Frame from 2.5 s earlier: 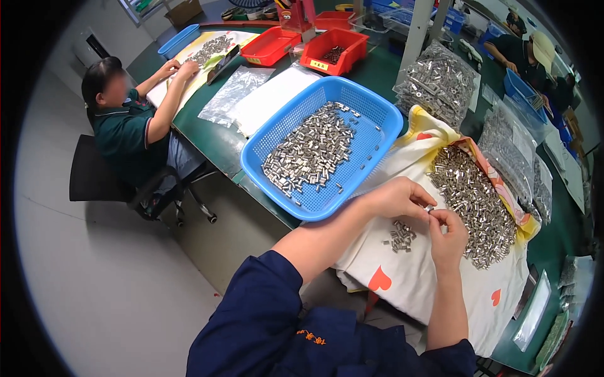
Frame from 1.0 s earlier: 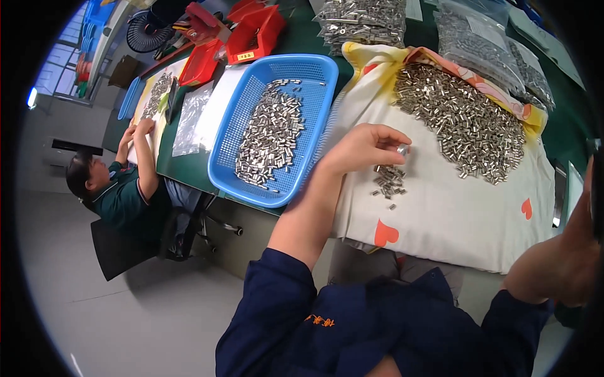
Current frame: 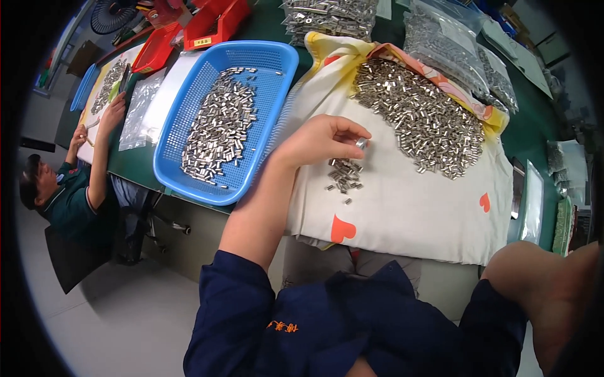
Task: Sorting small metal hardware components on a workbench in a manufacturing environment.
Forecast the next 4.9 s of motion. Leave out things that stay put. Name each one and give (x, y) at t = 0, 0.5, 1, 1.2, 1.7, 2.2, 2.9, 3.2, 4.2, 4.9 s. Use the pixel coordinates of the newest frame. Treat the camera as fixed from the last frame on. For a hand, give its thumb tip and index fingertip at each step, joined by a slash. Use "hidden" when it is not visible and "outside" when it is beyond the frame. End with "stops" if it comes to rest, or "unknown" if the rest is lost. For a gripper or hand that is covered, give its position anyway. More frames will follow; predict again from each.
round metal ring gauge: (362, 143) (363, 148) (373, 148) (373, 148) (371, 126) (369, 131) (375, 137) (353, 148) (367, 164) (359, 122)
left hand: (359, 156)/(368, 138) (364, 161)/(370, 143) (372, 162)/(377, 144) (370, 163)/(374, 147) (370, 142)/(371, 125) (369, 145)/(370, 126) (371, 151)/(375, 134) (354, 161)/(358, 143) (366, 179)/(373, 162) (359, 133)/(362, 117)

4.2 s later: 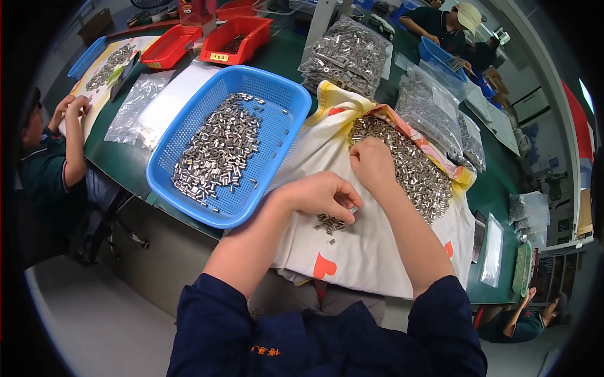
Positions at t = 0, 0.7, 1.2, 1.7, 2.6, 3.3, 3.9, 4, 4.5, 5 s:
round metal ring gauge: (353, 209) (353, 171) (352, 180) (362, 193) (352, 172) (349, 175) (361, 193) (356, 186) (341, 165) hidden
left hand: (351, 222)/(357, 208) (350, 181)/(353, 167) (351, 190)/(354, 172) (358, 205)/(363, 188) (352, 187)/(355, 173) (349, 185)/(351, 169) (356, 202)/(360, 186) (356, 196)/(360, 180) (344, 173)/(345, 159) (343, 179)/(351, 170)
right hand: (355, 156)/(355, 155) (358, 180)/(357, 175) (358, 186)/(359, 182) (377, 180)/(377, 176) (366, 169)/(365, 166) (358, 183)/(357, 178) (373, 185)/(371, 181) (371, 196)/(369, 190) (339, 226)/(339, 200) (357, 216)/(356, 201)

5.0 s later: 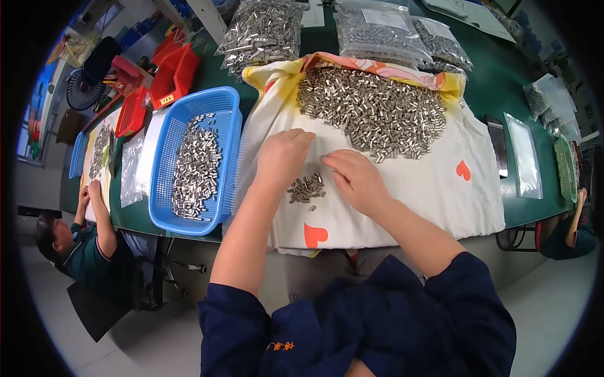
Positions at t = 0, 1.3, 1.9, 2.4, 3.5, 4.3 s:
handful of small metal sleeves: (307, 188) (306, 196) (307, 207) (310, 210) (322, 216) (329, 249)
left hand: (307, 146)/(311, 133) (319, 265)/(322, 258) (327, 249)/(336, 244) (323, 242)/(331, 241) (330, 227)/(354, 233) (328, 225)/(347, 224)
right hand: (335, 175)/(328, 161) (306, 196)/(303, 180) (313, 196)/(309, 180) (309, 208)/(307, 197) (322, 218)/(318, 202) (326, 234)/(322, 225)

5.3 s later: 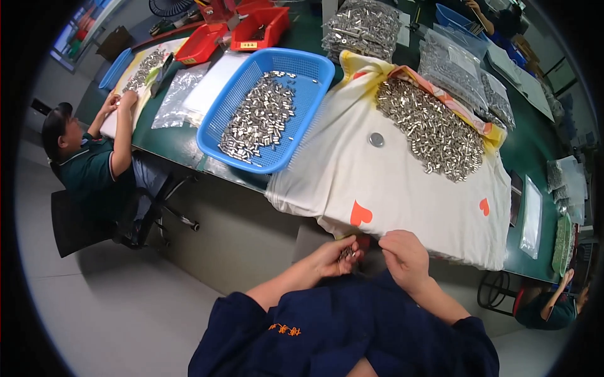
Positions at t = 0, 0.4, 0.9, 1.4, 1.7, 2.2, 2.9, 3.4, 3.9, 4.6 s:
handful of small metal sleeves: (346, 254) (251, 121) hidden hidden hidden hidden hidden hidden hidden hidden
small metal sleeve: hidden hidden hidden hidden hidden (403, 135) (387, 143) (389, 143) (380, 151) (366, 161)
small metal sleeve: hidden hidden hidden hidden hidden hidden hidden hidden (394, 124) (386, 137)
left hand: (352, 235)/(354, 247) (249, 90)/(258, 110) (259, 106)/(258, 102) (380, 141)/(382, 130) (375, 144)/(377, 139) (379, 132)/(384, 123) (379, 143)/(385, 131) (381, 144)/(387, 132) (379, 148)/(387, 140) (379, 142)/(382, 128)
right hand: (386, 248)/(384, 242) (406, 215)/(402, 208) (415, 204)/(414, 198) (422, 162)/(419, 156) (407, 150)/(407, 151) (411, 140)/(407, 137) (393, 144)/(393, 138) (393, 144)/(393, 140) (399, 125)/(399, 123) (390, 142)/(388, 137)

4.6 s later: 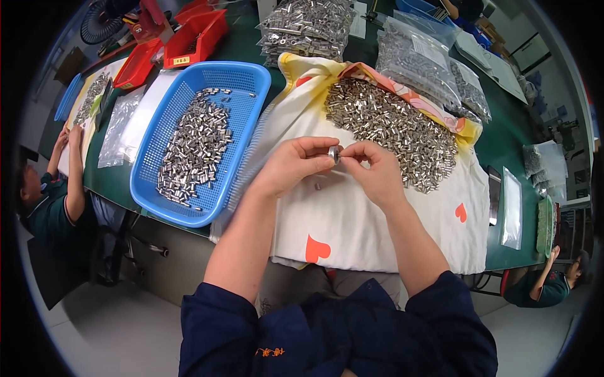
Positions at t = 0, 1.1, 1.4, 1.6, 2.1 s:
round metal ring gauge: (335, 154) (341, 166) (344, 169) (343, 164) (335, 148)
small metal sleeve: (340, 155) hidden hidden hidden (301, 189)
left hand: (331, 162)/(336, 143) (337, 174)/(343, 160) (339, 178)/(345, 162) (339, 176)/(345, 161) (330, 156)/(334, 137)
right hand: (346, 160)/(343, 154) (349, 131)/(349, 124) (333, 119)/(334, 117) (333, 115)/(333, 114) (346, 155)/(343, 148)

